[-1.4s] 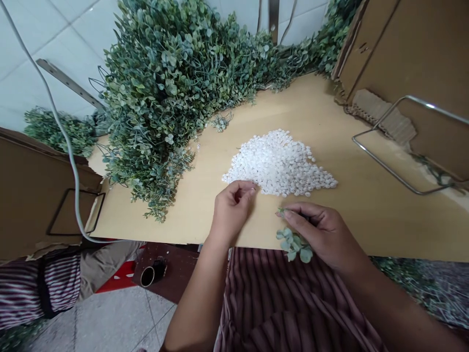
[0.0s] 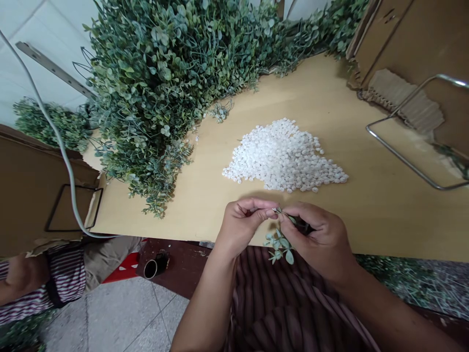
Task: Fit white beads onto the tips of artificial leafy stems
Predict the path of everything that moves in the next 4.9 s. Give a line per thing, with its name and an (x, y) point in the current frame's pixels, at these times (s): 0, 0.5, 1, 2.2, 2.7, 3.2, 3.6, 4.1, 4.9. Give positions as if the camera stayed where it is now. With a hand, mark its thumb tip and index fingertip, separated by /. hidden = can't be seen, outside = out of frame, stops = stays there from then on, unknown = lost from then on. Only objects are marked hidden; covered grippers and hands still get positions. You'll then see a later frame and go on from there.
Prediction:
green artificial leafy stem: (284, 235) (288, 239) (294, 226) (289, 228) (287, 226) (283, 229) stops
small white bead: hidden hidden hidden hidden (245, 180) (266, 202) stops
left hand: (282, 212)/(277, 207) (288, 217)/(281, 209) (281, 240)/(279, 224) (242, 189)/(246, 185) (241, 182)/(245, 181) (272, 203)/(269, 199) (275, 205)/(270, 203) (271, 201)/(262, 203) (270, 205)/(271, 198)
right hand: (281, 215)/(278, 223) (282, 215)/(277, 220) (285, 197)/(286, 202) (275, 211)/(273, 213) (271, 209)/(271, 212) (266, 208)/(263, 210) (268, 208)/(265, 210) (271, 208)/(268, 211) (270, 208)/(271, 215)

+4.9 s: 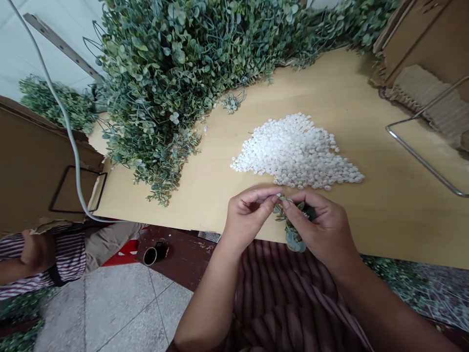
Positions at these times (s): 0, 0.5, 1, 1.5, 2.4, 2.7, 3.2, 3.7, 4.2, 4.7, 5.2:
small white bead: (278, 195) (280, 197) (276, 196) (278, 196) (279, 197) (280, 199) (281, 201) (287, 193) (288, 195) (289, 202) (290, 201)
left hand: (282, 199)/(283, 193) (284, 200)/(281, 195) (283, 199)/(282, 192) (283, 197)/(283, 193) (282, 198)/(284, 195) (282, 199)/(284, 195) (282, 200)/(285, 199) (275, 197)/(278, 184) (282, 202)/(288, 199) (262, 181)/(268, 177) (262, 177)/(265, 175)
right hand: (281, 203)/(280, 210) (283, 203)/(283, 212) (285, 201)/(282, 211) (286, 202)/(284, 209) (288, 203)/(288, 211) (286, 203)/(286, 212) (286, 205)/(283, 211) (290, 198)/(287, 202) (284, 207)/(281, 196) (291, 208)/(281, 205) (290, 205)/(284, 209)

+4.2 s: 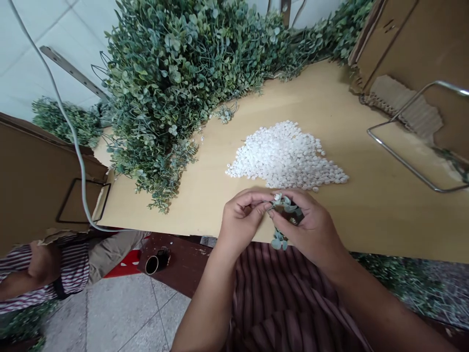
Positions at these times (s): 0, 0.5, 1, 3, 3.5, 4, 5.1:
green artificial leafy stem: (284, 219) (287, 224) (285, 223) hidden (149, 183) (239, 182) (293, 203)
left hand: (272, 204)/(277, 202) (254, 185)/(259, 182) (254, 182)/(257, 180) (174, 195)/(171, 188) (154, 189)/(150, 183) (231, 185)/(240, 167) (282, 204)/(281, 207)
right hand: (274, 209)/(272, 199) (281, 209)/(273, 207) (280, 207)/(276, 211) unknown

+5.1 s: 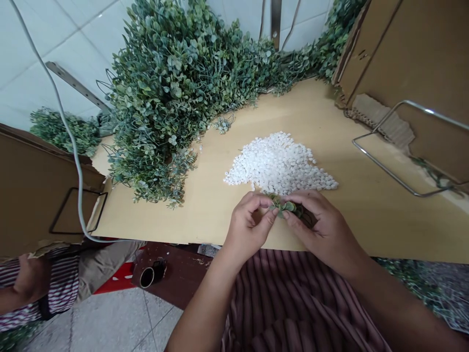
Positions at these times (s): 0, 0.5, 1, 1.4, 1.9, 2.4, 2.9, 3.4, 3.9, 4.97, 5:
green artificial leafy stem: (288, 208) (295, 206) (290, 208) (290, 210) (285, 208) (278, 217) (263, 223) (286, 220) stops
left hand: (278, 209)/(277, 212) (279, 202)/(272, 209) (280, 199)/(275, 203) (290, 205)/(284, 206) (274, 199)/(266, 206) (273, 202)/(264, 208) (259, 198)/(252, 205) (257, 206)/(249, 212) (251, 193)/(257, 187) (275, 206)/(271, 203) (275, 206)/(272, 203)
right hand: (285, 210)/(280, 201) (303, 194)/(296, 203) (295, 196)/(289, 207) (292, 197)/(287, 216) (292, 194)/(290, 201) (283, 206)/(278, 208) (268, 238)/(256, 222) (314, 209)/(307, 215) (291, 214)/(282, 213) (277, 212)/(272, 218) (277, 212)/(272, 218)

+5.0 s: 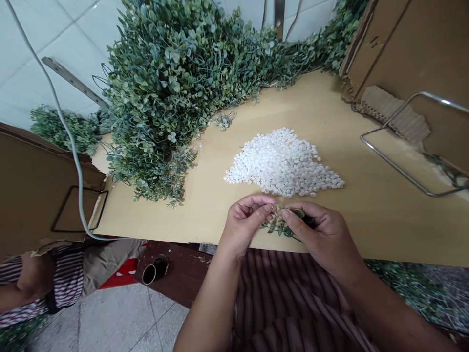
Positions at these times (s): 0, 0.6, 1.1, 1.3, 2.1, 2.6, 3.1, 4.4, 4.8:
small white bead: hidden (273, 207) (273, 207) (273, 205) (271, 206) (275, 208) (273, 206) (278, 210) (283, 209)
left hand: (278, 207)/(274, 203) (280, 209)/(278, 202) (279, 208)/(275, 202) (279, 206)/(276, 201) (278, 207)/(276, 202) (285, 212)/(280, 206) (281, 207)/(277, 204) (288, 211)/(281, 208) (288, 212)/(283, 205)

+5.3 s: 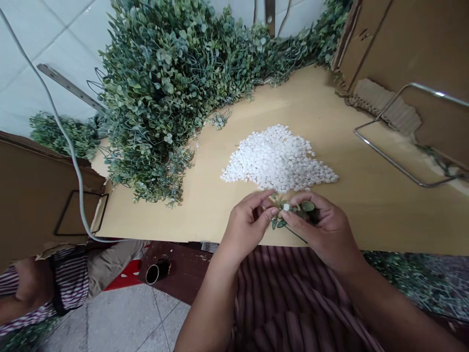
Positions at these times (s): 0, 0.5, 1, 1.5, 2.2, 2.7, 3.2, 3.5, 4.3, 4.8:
green artificial leafy stem: (289, 212) (285, 213) (283, 221) (283, 223) (286, 221) (286, 221) (289, 222) (288, 219) (289, 219) (289, 213)
small white bead: (287, 206) (275, 218) (280, 217) (281, 213) (285, 221) (286, 221) (284, 222) (290, 217) (286, 216) (285, 215)
small white bead: hidden hidden (261, 187) (261, 192) (276, 208) (277, 208) (284, 209) (280, 205) (282, 206) (282, 199)
left hand: (277, 210)/(278, 192) (283, 210)/(279, 207) (257, 189)/(263, 185) (265, 195)/(264, 189) (283, 210)/(276, 203) (284, 211)/(277, 205) (293, 212)/(285, 207) (284, 207)/(280, 201) (286, 210)/(280, 204) (269, 217)/(275, 208)
right hand: (283, 212)/(288, 212) (280, 213)/(272, 199) (283, 213)/(277, 213) (282, 213)/(277, 214) (286, 215)/(281, 219) (284, 215)/(283, 220) (287, 218)/(283, 219) (285, 213)/(282, 217) (286, 211)/(282, 216) (276, 217)/(279, 208)

